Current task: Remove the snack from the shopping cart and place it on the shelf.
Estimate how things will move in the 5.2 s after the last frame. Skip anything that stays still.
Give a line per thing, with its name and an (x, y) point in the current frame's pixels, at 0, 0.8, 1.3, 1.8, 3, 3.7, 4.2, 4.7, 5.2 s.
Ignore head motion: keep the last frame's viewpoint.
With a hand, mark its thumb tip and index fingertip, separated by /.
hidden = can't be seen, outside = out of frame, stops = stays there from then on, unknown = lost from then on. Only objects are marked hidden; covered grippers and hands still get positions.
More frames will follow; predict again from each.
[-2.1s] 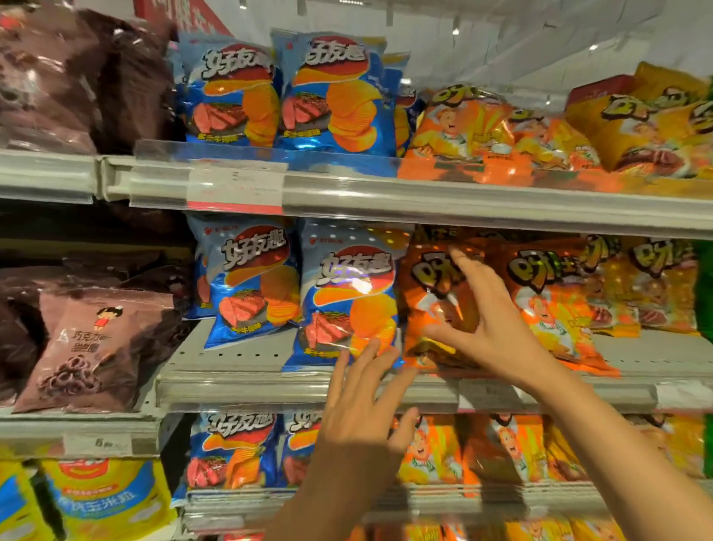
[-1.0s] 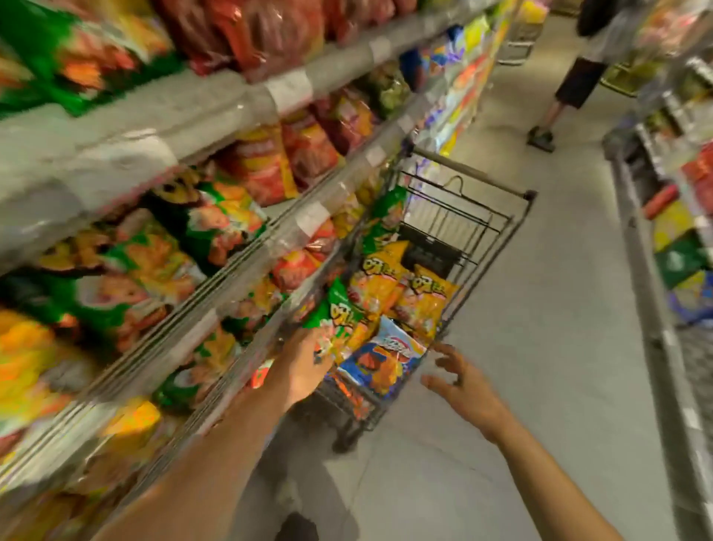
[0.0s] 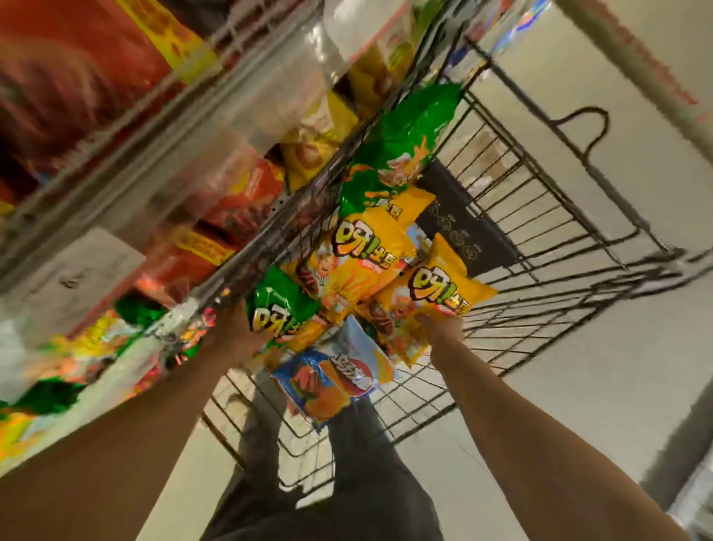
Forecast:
green potato snack bag: (281, 315) (294, 335) outside hidden hidden hidden hidden hidden hidden
yellow potato snack bag: (426, 299) (441, 300) (431, 465) outside hidden hidden hidden hidden hidden
left hand: (273, 334)/(243, 298) (271, 351)/(253, 327) outside unknown
right hand: (413, 310)/(428, 312) (424, 305)/(441, 304) (385, 482)/(439, 442) outside unknown

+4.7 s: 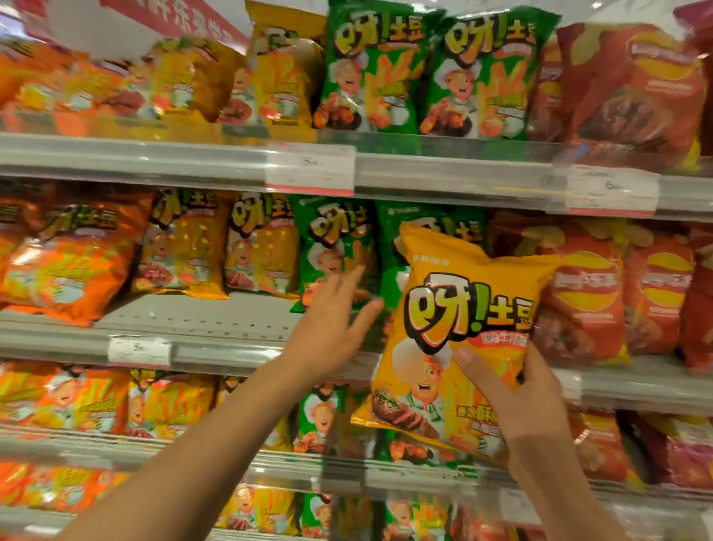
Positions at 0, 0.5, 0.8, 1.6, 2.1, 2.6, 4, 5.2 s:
yellow potato snack bag: (455, 340) (266, 300) (227, 264) (230, 268) (214, 263) (143, 254) hidden hidden
left hand: (377, 298)/(359, 262) (209, 321)/(216, 313) (147, 339)/(162, 317) (149, 336)/(158, 292) (140, 335)/(141, 287) (105, 354)/(115, 311) outside outside
right hand: (462, 354)/(481, 328) (272, 289)/(297, 278) (223, 252)/(257, 248) (232, 258)/(252, 266) (211, 255)/(237, 257) (140, 252)/(166, 258) outside outside

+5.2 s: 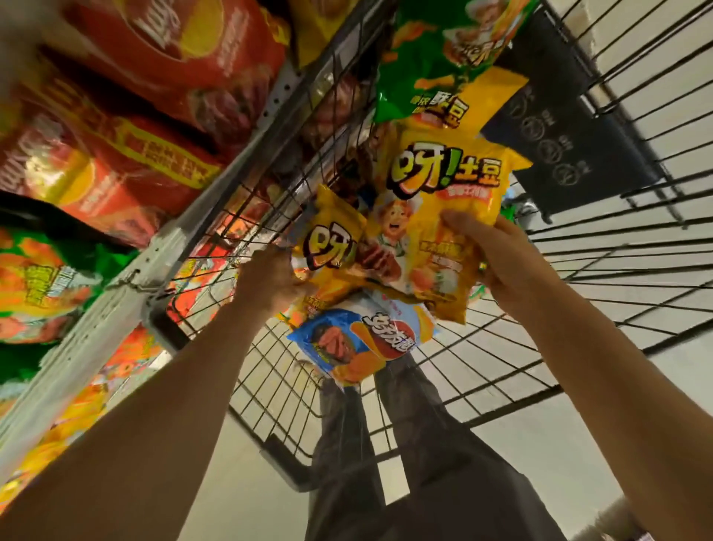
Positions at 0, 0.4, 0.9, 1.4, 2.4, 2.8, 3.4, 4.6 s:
yellow potato snack bag: (437, 218) (420, 262) outside hidden hidden hidden hidden hidden
yellow potato snack bag: (329, 248) (305, 258) (215, 394) hidden hidden hidden hidden hidden
left hand: (320, 289)/(297, 270) (296, 292)/(250, 267) (210, 456)/(148, 376) unknown
right hand: (443, 216)/(446, 211) (430, 263)/(439, 238) (407, 484)/(424, 392) unknown

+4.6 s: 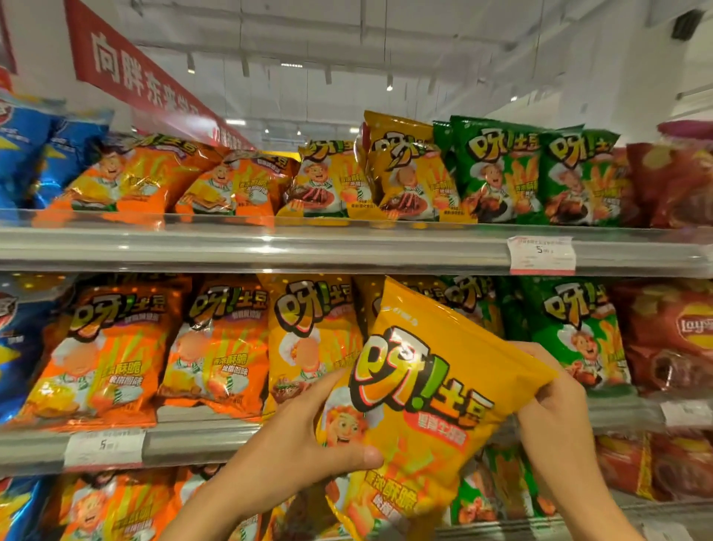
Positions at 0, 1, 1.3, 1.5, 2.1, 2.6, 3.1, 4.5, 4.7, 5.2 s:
yellow potato snack bag: (421, 407) (324, 156) (338, 175) (333, 176) (342, 176) (332, 179) stops
left hand: (390, 454)/(371, 355) (329, 154)/(307, 148) (338, 149)/(329, 173) (332, 164)/(316, 167) (337, 186)/(339, 158) (435, 273)/(425, 213) outside outside outside outside
right hand: (492, 366)/(483, 360) (364, 196)/(376, 174) (364, 198)/(361, 175) (369, 197)/(359, 183) (366, 198)/(359, 189) (447, 288)/(470, 241) outside outside outside outside

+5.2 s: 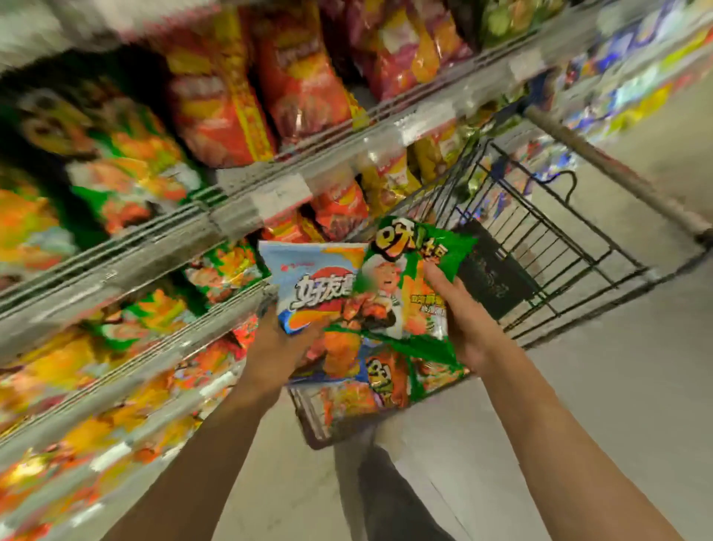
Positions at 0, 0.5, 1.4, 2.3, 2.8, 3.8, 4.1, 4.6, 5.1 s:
green potato snack bag: (410, 290) (238, 458) hidden outside outside outside stops
blue chip bag: (317, 307) (7, 495) hidden hidden hidden hidden hidden hidden hidden
left hand: (322, 323)/(313, 306) (39, 507)/(22, 465) outside unknown
right hand: (425, 270)/(412, 269) (273, 442)/(291, 329) unknown

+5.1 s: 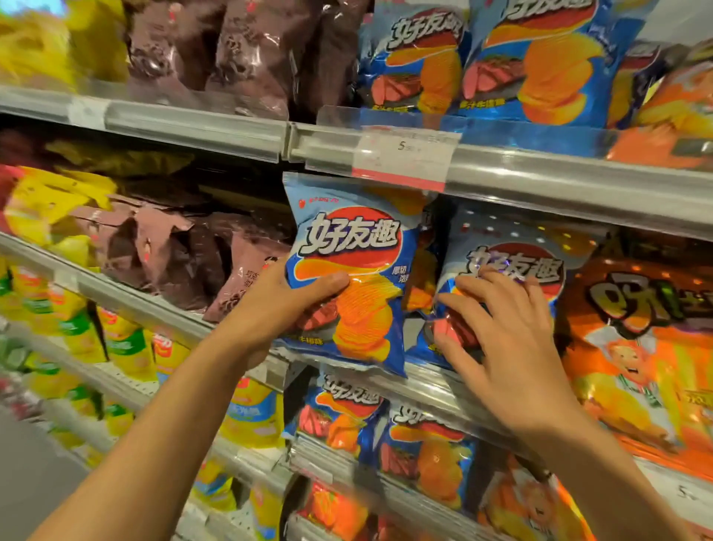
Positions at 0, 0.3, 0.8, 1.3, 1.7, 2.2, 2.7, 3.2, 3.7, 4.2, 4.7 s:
blue chip bag: (348, 273) (378, 255) (372, 261) (368, 264) (369, 264) (369, 264) hidden hidden hidden hidden hidden
left hand: (347, 277)/(344, 263) (373, 248)/(372, 242) (371, 259)/(362, 258) (370, 279)/(354, 224) (405, 303)/(405, 250) (537, 357)/(537, 282) outside unknown
right hand: (442, 332)/(442, 299) (440, 329)/(447, 304) (438, 325)/(442, 300) (383, 311)/(387, 261) (456, 312)/(502, 270) (533, 364)/(574, 300) outside unknown

